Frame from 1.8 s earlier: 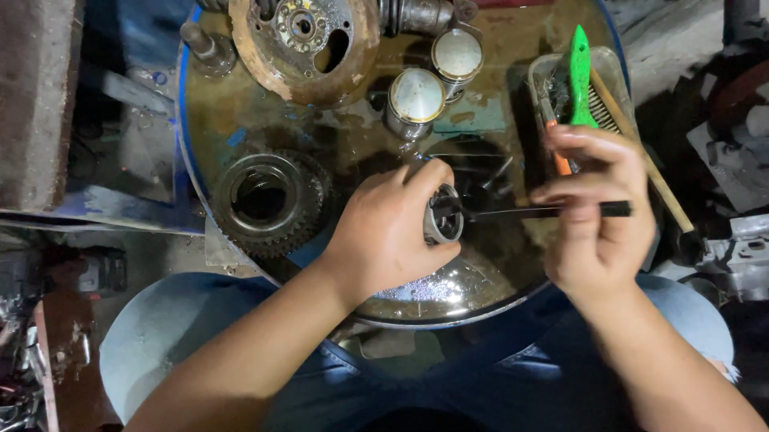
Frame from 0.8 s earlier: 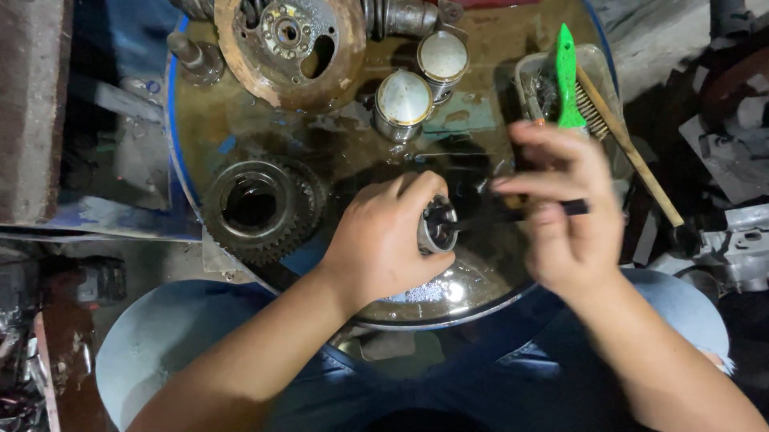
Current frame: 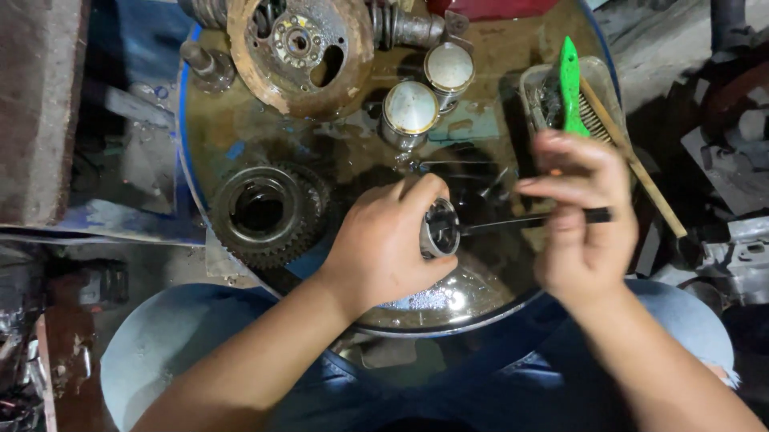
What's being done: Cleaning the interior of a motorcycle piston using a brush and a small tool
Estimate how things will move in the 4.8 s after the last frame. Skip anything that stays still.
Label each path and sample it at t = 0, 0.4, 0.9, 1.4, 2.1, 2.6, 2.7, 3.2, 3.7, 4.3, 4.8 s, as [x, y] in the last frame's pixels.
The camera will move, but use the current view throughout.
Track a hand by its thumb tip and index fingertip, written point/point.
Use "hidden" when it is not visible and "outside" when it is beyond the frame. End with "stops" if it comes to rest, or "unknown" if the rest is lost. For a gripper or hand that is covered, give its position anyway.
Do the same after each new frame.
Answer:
thin black cleaning brush: [517, 222] [480, 226] [511, 216] [511, 215] [514, 213] [490, 221] [531, 210] [484, 227] [518, 218] [488, 227] [523, 223]
right hand: [572, 215]/[523, 190] [512, 221]/[472, 205] [561, 208]/[517, 183] [564, 208]/[523, 181] [558, 203]/[518, 175] [528, 204]/[490, 185] [591, 192]/[554, 160] [512, 219]/[474, 204] [565, 208]/[523, 175] [518, 210]/[483, 205] [569, 213]/[528, 184]

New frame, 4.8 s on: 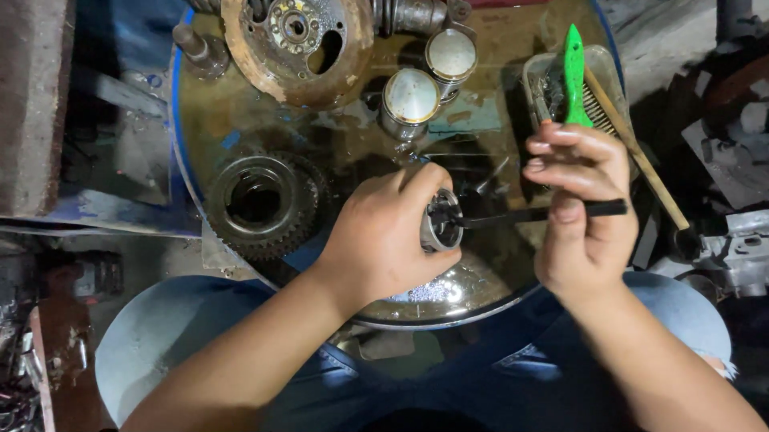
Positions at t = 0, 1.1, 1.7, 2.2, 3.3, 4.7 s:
thin black cleaning brush: [526, 215] [490, 224] [545, 216] [487, 217] [495, 216] [494, 222]
right hand: [574, 205]/[531, 175] [523, 221]/[476, 200] [603, 207]/[559, 173] [514, 205]/[477, 188] [525, 200]/[489, 181] [511, 206]/[481, 187]

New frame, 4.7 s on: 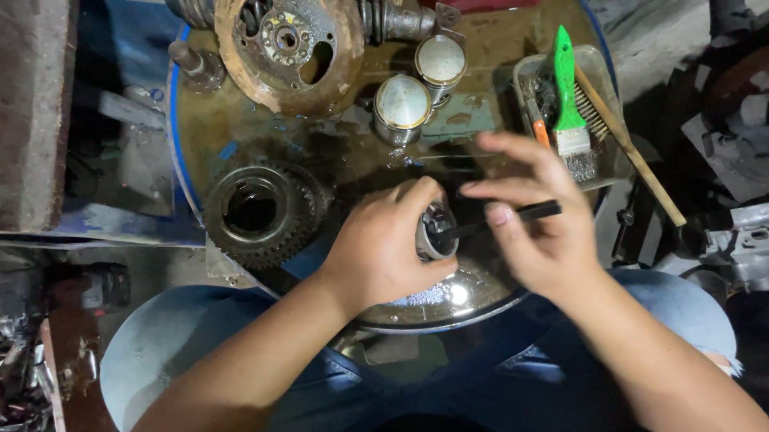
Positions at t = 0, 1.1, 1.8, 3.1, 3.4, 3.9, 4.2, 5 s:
thin black cleaning brush: [483, 224] [487, 223] [488, 227] [489, 218] [533, 205] [500, 210] [535, 205] [540, 208]
right hand: [499, 209]/[470, 190] [507, 211]/[474, 186] [506, 221]/[473, 188] [510, 206]/[475, 184] [563, 183]/[529, 158] [521, 193]/[485, 174] [578, 182]/[538, 155] [581, 194]/[538, 156]

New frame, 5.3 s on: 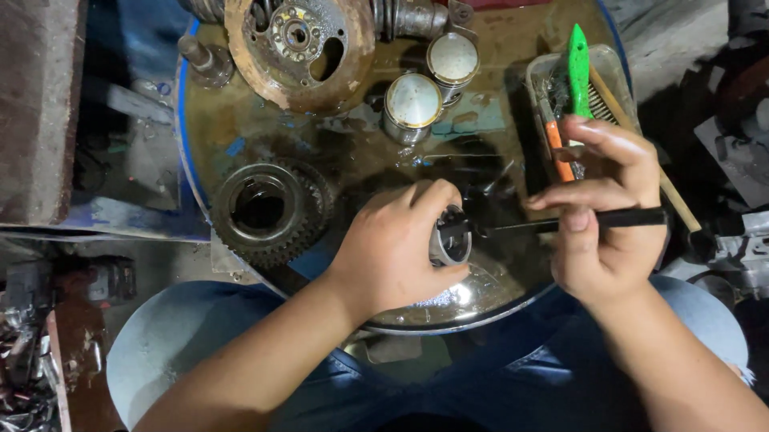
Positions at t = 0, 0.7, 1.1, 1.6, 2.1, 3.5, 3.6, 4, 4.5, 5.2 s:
hollow silver piston: [446, 239] [441, 234] [440, 232] [437, 229] [439, 234] [442, 234] [443, 234] [445, 234] [438, 237] [428, 217]
thin black cleaning brush: [550, 224] [541, 222] [541, 222] [512, 243] [497, 257] [630, 180] [640, 155] [614, 142] [606, 145] [591, 162]
left hand: [457, 260]/[452, 213] [454, 254]/[446, 209] [455, 254]/[447, 207] [453, 253]/[443, 201] [453, 262]/[447, 207] [455, 259]/[456, 207] [458, 259]/[459, 204] [469, 243]/[468, 199] [461, 234]/[461, 207] [478, 239]/[437, 180]
right hand: [575, 218]/[520, 203] [565, 212]/[513, 197] [566, 210]/[511, 205] [525, 249]/[484, 236] [499, 269]/[468, 254] [702, 175]/[655, 168] [718, 150]/[670, 144] [680, 150]/[638, 142] [720, 179]/[615, 148] [726, 189]/[619, 158]

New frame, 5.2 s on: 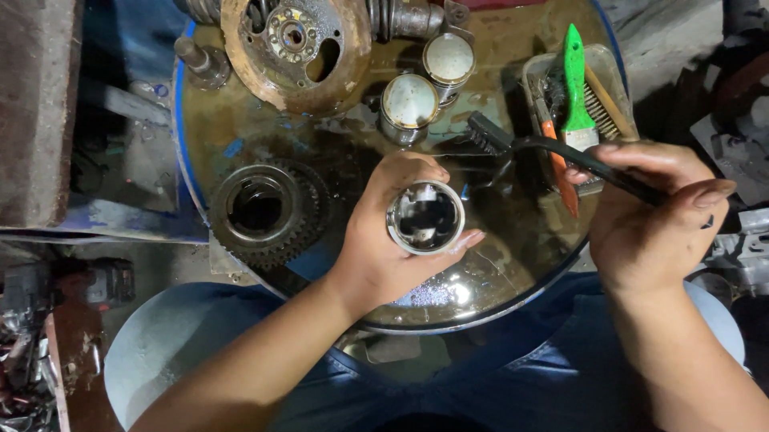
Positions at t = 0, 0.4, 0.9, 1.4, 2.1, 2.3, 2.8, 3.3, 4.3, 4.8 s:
hollow silver piston: [424, 217] [418, 205] [428, 204] [435, 191] [398, 189] [399, 179] [408, 198] [444, 217] stops
thin black cleaning brush: [586, 162] [595, 160] [596, 149] [572, 137] [565, 137] [565, 138] [567, 143] [570, 144] [563, 220] [504, 256]
left hand: [474, 240]/[433, 181] [469, 225]/[430, 173] [467, 228]/[437, 174] [453, 220]/[433, 146] [445, 196]/[422, 174] [433, 186]/[421, 152] [467, 239]/[408, 161] [452, 224]/[449, 180] [444, 206]/[443, 180] [434, 210]/[436, 178]
right hand: [718, 189]/[614, 158] [732, 192]/[635, 164] [699, 167]/[663, 147] [649, 167]/[609, 152] [646, 165]/[605, 150] [646, 165]/[601, 151] [660, 164]/[608, 144] [666, 172]/[610, 150] [656, 209]/[591, 213] [534, 259]/[496, 252]

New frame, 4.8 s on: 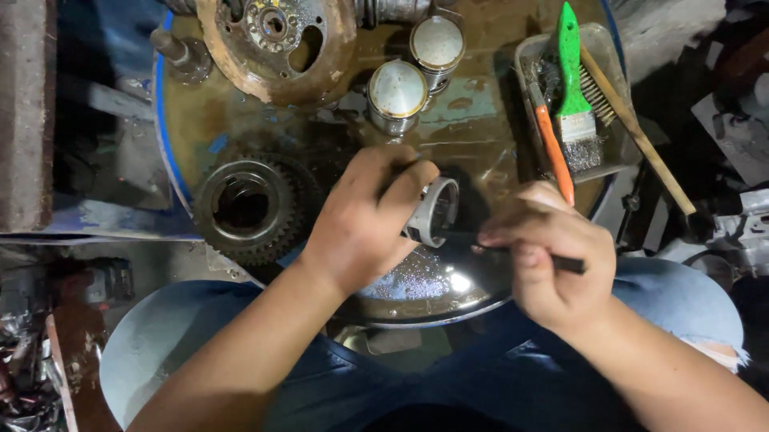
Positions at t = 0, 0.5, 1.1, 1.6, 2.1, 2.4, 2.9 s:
hollow silver piston: [429, 210] [426, 206] [423, 197] [428, 197] [424, 194] stops
thin black cleaning brush: [495, 248] [526, 243] [500, 227] [509, 209] [495, 204] [486, 204] [520, 205]
left hand: [425, 202]/[425, 169] [428, 196]/[422, 161] [407, 208]/[418, 163] [408, 221]/[423, 167] [416, 221]/[421, 163] [415, 215]/[416, 165] [408, 218]/[416, 164]
right hand: [526, 251]/[488, 244] [564, 236]/[523, 237] [532, 221]/[507, 231] [558, 188]/[537, 201] [535, 182]/[523, 200] [524, 179]/[491, 196] [572, 179]/[527, 194]

